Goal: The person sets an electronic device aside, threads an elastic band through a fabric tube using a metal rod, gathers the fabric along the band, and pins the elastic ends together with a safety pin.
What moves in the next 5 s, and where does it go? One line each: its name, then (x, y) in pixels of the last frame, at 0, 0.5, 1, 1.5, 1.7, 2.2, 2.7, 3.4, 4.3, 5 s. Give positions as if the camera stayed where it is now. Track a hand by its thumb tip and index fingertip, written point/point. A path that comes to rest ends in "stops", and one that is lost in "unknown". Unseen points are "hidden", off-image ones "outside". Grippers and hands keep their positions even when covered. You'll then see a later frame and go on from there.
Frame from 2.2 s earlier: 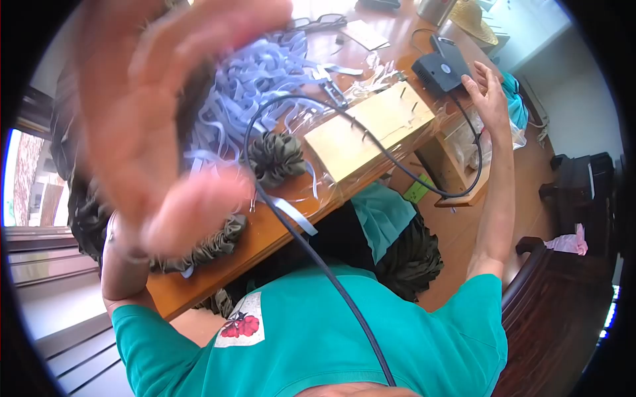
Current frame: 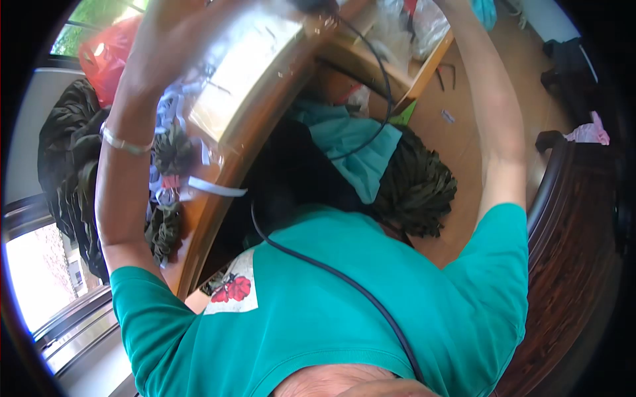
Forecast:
black box device with round sticker: (314, 5) (314, 5) (314, 5) (314, 5) (314, 5) (314, 5) (314, 5) (314, 5) outside outside
left hand: outside (296, 99)/outside (246, 124)/(255, 24) (211, 118)/(208, 44) (142, 169)/(113, 75) unknown

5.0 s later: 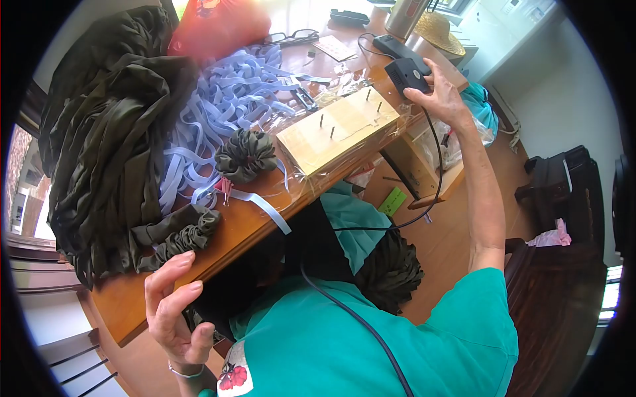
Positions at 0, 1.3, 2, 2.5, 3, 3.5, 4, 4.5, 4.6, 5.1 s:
black box device with round sticker: (407, 76) (397, 58) (398, 66) (385, 70) (381, 60) (368, 54) stops
dark flat power bank: (399, 52) (399, 52) (399, 52) (399, 52) (399, 52) (411, 63) stops
black cable: (305, 275) (305, 275) (305, 275) (305, 275) (305, 275) (305, 275) (305, 275) (354, 291) (360, 280) (389, 267)
left hand: (214, 329)/(199, 286) (396, 67)/(386, 30) (402, 77)/(393, 37) (404, 77)/(396, 34) (400, 58)/(384, 24) (304, 67)/(312, 20) (328, 361)/(360, 321) (376, 358)/(388, 343) (390, 355)/(392, 342) (442, 324)/(445, 311)
right hand: (407, 92)/(428, 60) (417, 53)/(391, 70) (417, 57)/(398, 71) (418, 75)/(413, 74) (407, 69)/(402, 61) (420, 79)/(415, 64) (433, 230)/(438, 228) (328, 303)/(299, 274) (314, 291)/(291, 252) (259, 265)/(259, 271)

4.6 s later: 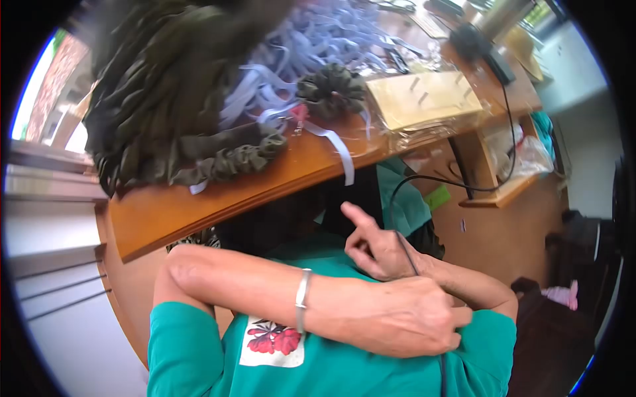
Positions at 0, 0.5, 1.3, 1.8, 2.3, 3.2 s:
black cable: (407, 256) (437, 252) (450, 232) stops
olive green fabric tube: (231, 159) (231, 159) (246, 157) (113, 169) (140, 183) (186, 180)
light blue elastic band: hidden (260, 116) (260, 116) (178, 130) (209, 127) (236, 137)
left hand: (421, 342)/(428, 328) (475, 325)/(480, 313) (237, 186)/(235, 145) (106, 180)/(109, 147) (137, 193)/(136, 164) (469, 55)/(456, 21)
right hand: (357, 254)/(349, 205) (323, 203)/(319, 211) outside (197, 151)/(214, 82) (218, 173)/(209, 131) (489, 56)/(509, 57)

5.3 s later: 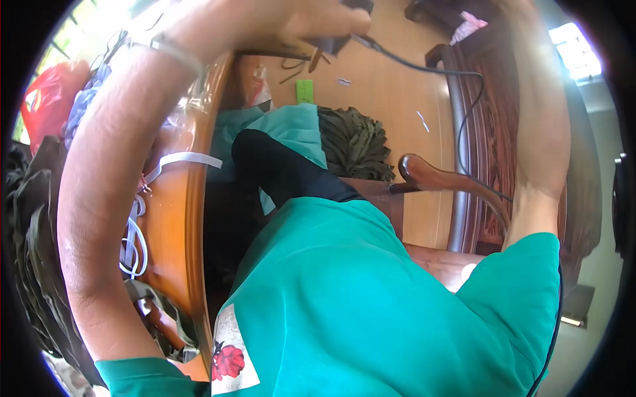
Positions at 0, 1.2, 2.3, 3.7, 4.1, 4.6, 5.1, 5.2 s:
black box device with round sticker: (340, 27) (383, 169) (387, 189) hidden hidden (376, 189) (365, 201) (366, 201)
dark flat power bank: hidden (428, 203) (393, 208) (398, 198) hidden hidden hidden hidden
left hand: (365, 30)/outside (372, 207)/(367, 169) (386, 194)/(371, 173) (382, 191)/(378, 157) (382, 190)/(377, 183) (339, 197)/(336, 179) (279, 226)/(277, 204) (278, 227)/(275, 206)
right hand: outside (425, 224)/(423, 189) (384, 222)/(402, 203) (377, 208)/(393, 178) (375, 201)/(383, 181) (376, 205)/(388, 177) (367, 212)/(375, 187) (369, 212)/(375, 190)

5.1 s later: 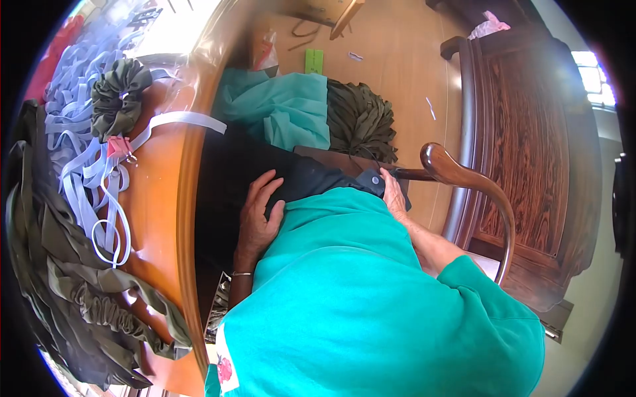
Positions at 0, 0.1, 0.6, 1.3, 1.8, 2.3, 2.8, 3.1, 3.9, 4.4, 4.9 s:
olive green fabric tube: (111, 313) (111, 313) (111, 313) (111, 313) (101, 299) (104, 369) (106, 369) (93, 355) hidden (41, 287) (28, 274)
light blue elastic band: (111, 238) (111, 238) (111, 238) (111, 238) (111, 238) (120, 262) (133, 292) (138, 292) (109, 293) (115, 271) (123, 268)
left hand: (282, 204)/(281, 179) (280, 205)/(279, 181) (276, 214)/(272, 193) (244, 356)/(251, 312) (128, 321)/(104, 322) (126, 389)/(118, 381) (128, 387)/(113, 374) (116, 379)/(85, 367) (76, 368)/(69, 355) unknown
right hand: (372, 195)/(383, 169) (373, 194)/(382, 173) (372, 194)/(377, 177) (267, 155)/(257, 149) (94, 281)/(78, 284) unknown

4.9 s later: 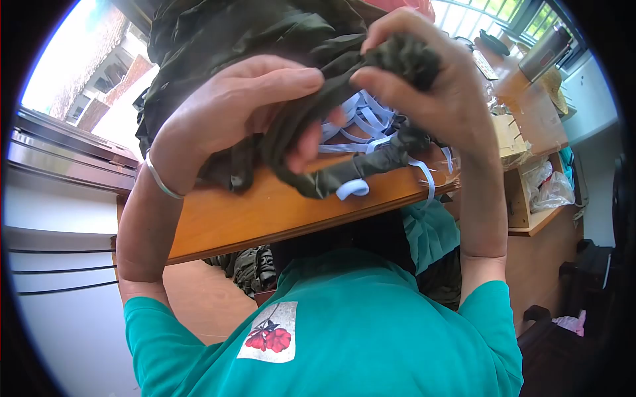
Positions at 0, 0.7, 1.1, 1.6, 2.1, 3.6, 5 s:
olive green fabric tube: (343, 89) (366, 92) (380, 90) (396, 112) (396, 135) (397, 129) (366, 110)
light blue elastic band: (352, 189) (334, 179) (334, 160) (332, 157) (340, 166) (350, 147) (321, 133)
left hand: (319, 84)/(327, 124) (341, 86)/(334, 128) (362, 77)/(366, 122) (394, 102)/(396, 137) (378, 118)/(376, 145) (364, 108)/(369, 120) (303, 112)/(295, 105)
right hand: (372, 91)/(369, 50) (398, 86)/(383, 71) (407, 84)/(388, 69) (400, 121)/(392, 95) (420, 125)/(407, 120) (412, 132)/(406, 125) (404, 133)/(398, 112)

